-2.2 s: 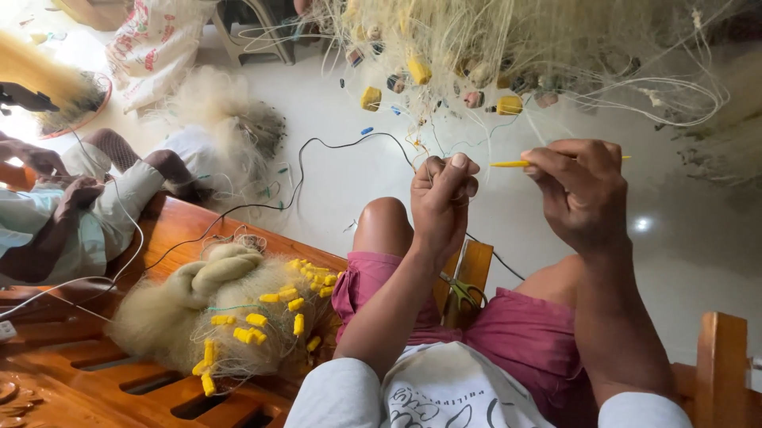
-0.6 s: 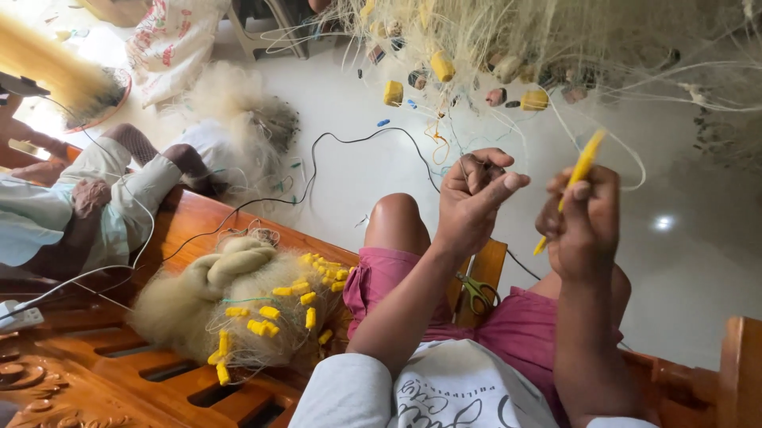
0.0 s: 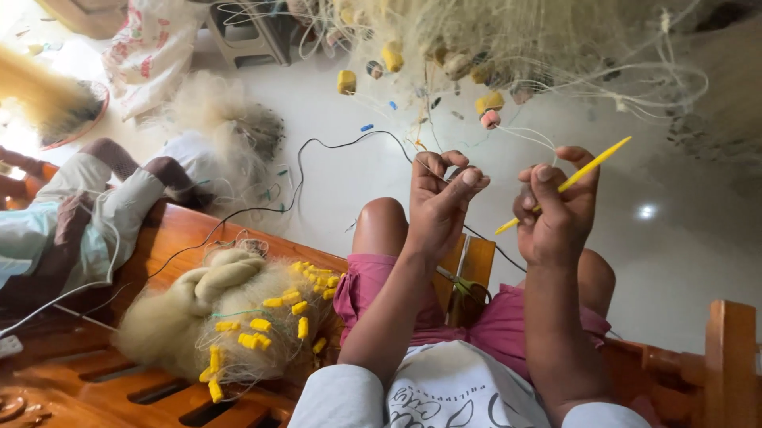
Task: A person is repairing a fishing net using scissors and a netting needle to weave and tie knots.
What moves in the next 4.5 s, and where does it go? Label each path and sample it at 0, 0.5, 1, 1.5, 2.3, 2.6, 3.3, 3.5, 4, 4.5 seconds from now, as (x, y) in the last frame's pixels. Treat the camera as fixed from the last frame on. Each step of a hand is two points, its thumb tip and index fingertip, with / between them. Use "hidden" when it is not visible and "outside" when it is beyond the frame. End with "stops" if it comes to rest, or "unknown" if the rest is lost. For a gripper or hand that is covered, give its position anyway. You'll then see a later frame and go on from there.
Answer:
yellow netting needle: (564, 184) (571, 177) (600, 150) (557, 100) (484, 185) (661, 200) (568, 194) (585, 113) (492, 155) (559, 88)
pale nylon fishing net with mixed floats: (476, 48) (492, 34) (474, 29) (472, 39) (488, 46) (485, 46) (475, 41) (474, 42) (475, 54) (475, 77)
left hand: (470, 175)/(442, 172) (480, 152)/(489, 148) (449, 147)/(457, 150) (439, 165)/(447, 165) (449, 175)/(455, 183) (438, 168)/(443, 175) (462, 154)/(440, 166) (446, 144)/(440, 166) (454, 162)/(449, 178) (476, 195)/(466, 209)
right hand: (541, 169)/(565, 153) (542, 160)/(571, 145) (610, 153)/(595, 135) (524, 123)/(495, 131) (465, 217)/(455, 211) (636, 212)/(645, 188) (549, 224)/(526, 214) (526, 128)/(520, 134) (490, 165)/(485, 133) (566, 78)/(572, 75)

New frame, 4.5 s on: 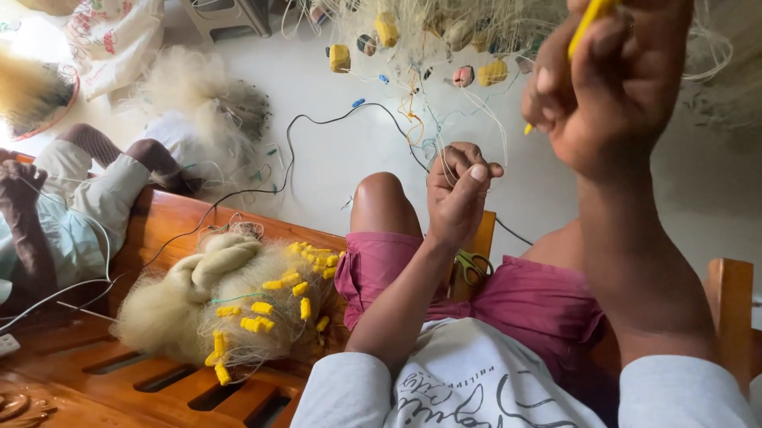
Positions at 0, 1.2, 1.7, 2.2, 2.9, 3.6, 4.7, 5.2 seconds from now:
yellow netting needle: (580, 42) (494, 318) (513, 156) (481, 165) (697, 236) (494, 138) (534, 220) (496, 148)
pale nylon fishing net with mixed floats: (476, 36) (483, 30) (478, 26) (487, 21) (491, 27) (476, 16) (470, 12) (477, 6)
left hand: (479, 169)/(468, 184) (481, 175)/(450, 176) (441, 167)/(442, 176) (443, 156)/(464, 174) (487, 170)/(451, 176) (455, 155)/(443, 167) (464, 161)/(420, 167) (483, 187)/(429, 172)
right hand: (591, 27)/(595, 24) (525, 319)/(500, 295) (509, 160)/(509, 141) (480, 172)/(479, 154) (693, 250)/(710, 234) (504, 143)/(500, 131) (522, 231)/(521, 213) (495, 148)/(492, 141)

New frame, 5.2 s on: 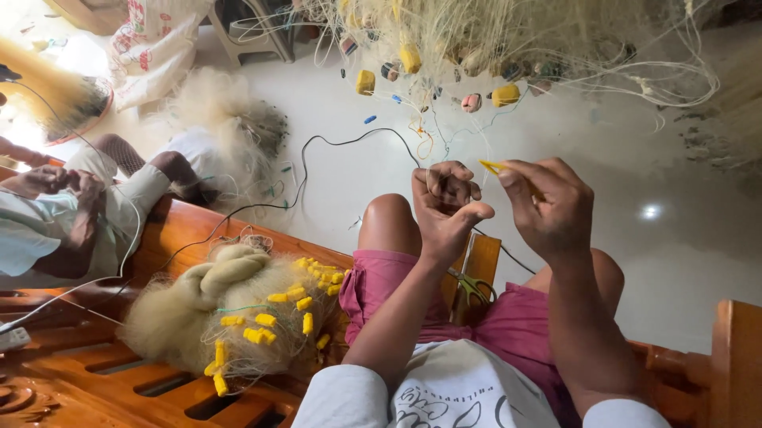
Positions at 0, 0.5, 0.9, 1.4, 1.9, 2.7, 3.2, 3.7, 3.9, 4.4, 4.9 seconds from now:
yellow netting needle: (505, 172) (497, 167) (610, 199) (489, 281) (479, 307) (529, 167) (495, 132) (687, 220) (646, 212) (561, 292) (563, 282)
pale nylon fishing net with mixed floats: (491, 45) (492, 46) (485, 53) (479, 67) (473, 68) (467, 49) (486, 37) (497, 39) (501, 47) (488, 56) (468, 44)
left hand: (491, 208)/(441, 192) (457, 169)/(462, 183) (448, 172)/(434, 188) (439, 184)/(430, 199) (454, 196)/(428, 205) (450, 155)/(432, 185) (474, 139)/(449, 174) (490, 160)/(449, 166) (487, 160)/(451, 171) (493, 171)/(465, 188) (447, 174)/(438, 182)
right hand: (504, 172)/(501, 165) (486, 177)/(492, 145) (585, 204)/(594, 195) (480, 279)/(469, 268) (456, 300)/(447, 290) (545, 167)/(525, 139) (488, 144)/(501, 110) outside/(741, 207) (628, 224)/(629, 202) (524, 289)/(516, 281) (528, 277)/(517, 265)

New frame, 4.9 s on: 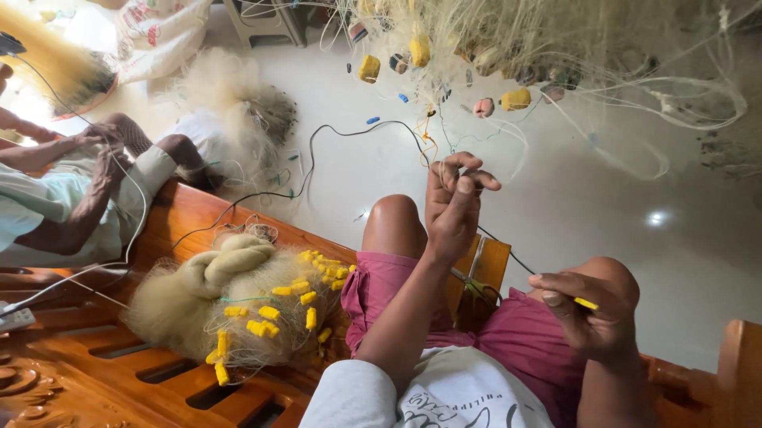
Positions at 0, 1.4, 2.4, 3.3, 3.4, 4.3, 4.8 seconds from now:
yellow netting needle: (581, 301) (684, 223) (554, 199) (550, 272) (541, 287) (632, 145) (534, 194)
pale nylon fishing net with mixed floats: (500, 45) (550, 19) (526, 43) (548, 35) (549, 35) (539, 56) (524, 56)
left hand: (466, 181)/(456, 188) (503, 177)/(502, 179) (522, 198)/(507, 198) (505, 177)/(484, 184) (508, 180)/(485, 187) (495, 179)/(490, 203) (499, 180)/(491, 195)
right hand: (544, 293)/(534, 279) (654, 233)/(658, 194) (536, 227)/(540, 191) (535, 282)/(528, 266) (522, 291)/(517, 270) (567, 152)/(615, 155) (539, 195)/(540, 166)

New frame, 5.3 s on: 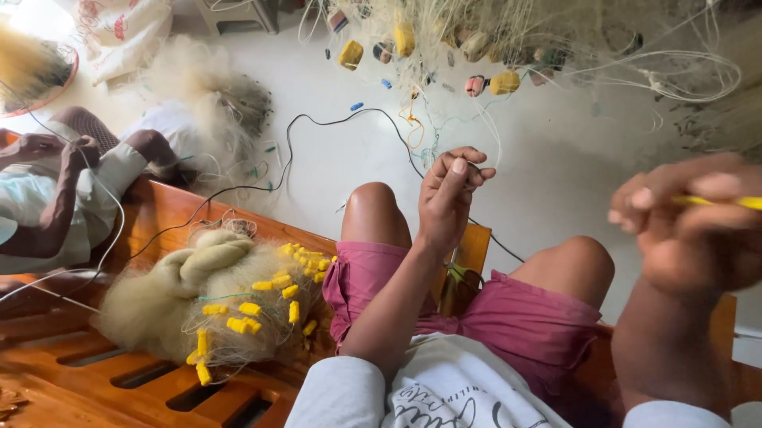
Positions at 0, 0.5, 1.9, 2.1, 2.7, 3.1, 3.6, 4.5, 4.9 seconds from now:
yellow netting needle: (720, 202) (591, 167) (529, 211) (554, 165) (494, 163) (681, 198) (552, 317) (525, 159) (567, 216)
pale nylon fishing net with mixed floats: (488, 38) (508, 39) (490, 43) (490, 38) (514, 30) (521, 15) (524, 23) (505, 23) (496, 11)
left hand: (460, 165)/(469, 179) (464, 166)/(472, 180) (455, 162)/(461, 181) (462, 157)/(461, 178) (494, 148)/(491, 173) (503, 164)/(469, 175) (504, 164)/(465, 177) (463, 159)/(458, 179) (499, 157)/(488, 182)
right hand: (725, 212)/(701, 192) (546, 187)/(528, 177) (544, 220)/(522, 192) (540, 161)/(553, 140) (497, 170)/(503, 144) (647, 217)/(649, 214) (521, 303)/(514, 294) (524, 160)/(532, 134) (574, 195)/(566, 164)

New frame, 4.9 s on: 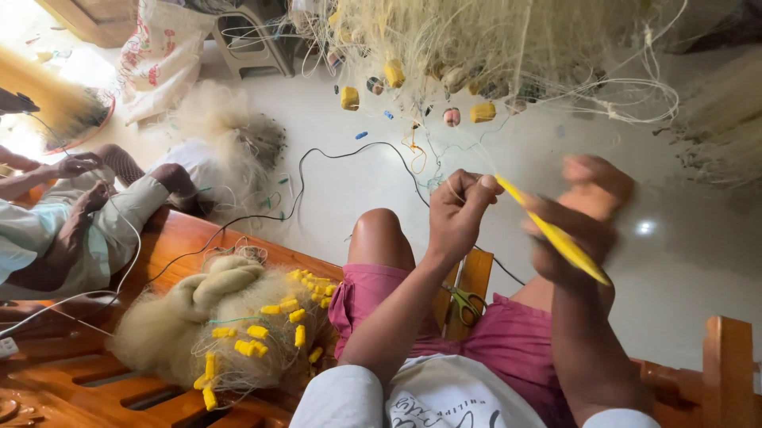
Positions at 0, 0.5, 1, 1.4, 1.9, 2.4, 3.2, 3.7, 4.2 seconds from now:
yellow netting needle: (550, 231) (532, 282) (559, 343) (556, 208) (527, 185) (538, 210) (512, 303) (597, 291) (459, 224)
pale nylon fishing net with mixed floats: (476, 55) (487, 41) (501, 52) (498, 54) (493, 53) (497, 52) (516, 69) (514, 72) (486, 71)
left hand: (488, 179)/(479, 202) (485, 188)/(453, 203) (494, 205)/(461, 207) (460, 185)/(456, 206) (462, 184)/(459, 206) (493, 184)/(487, 205) (490, 188)/(457, 200) (491, 217)/(471, 210) (466, 196)/(472, 202)
right hand: (555, 211)/(545, 184) (518, 290)/(513, 275) (528, 329)/(519, 312) (569, 206)/(559, 185) (528, 181)/(529, 173) (542, 202)/(545, 182) (492, 307)/(483, 294) (546, 285)/(538, 271) (476, 244)/(473, 222)

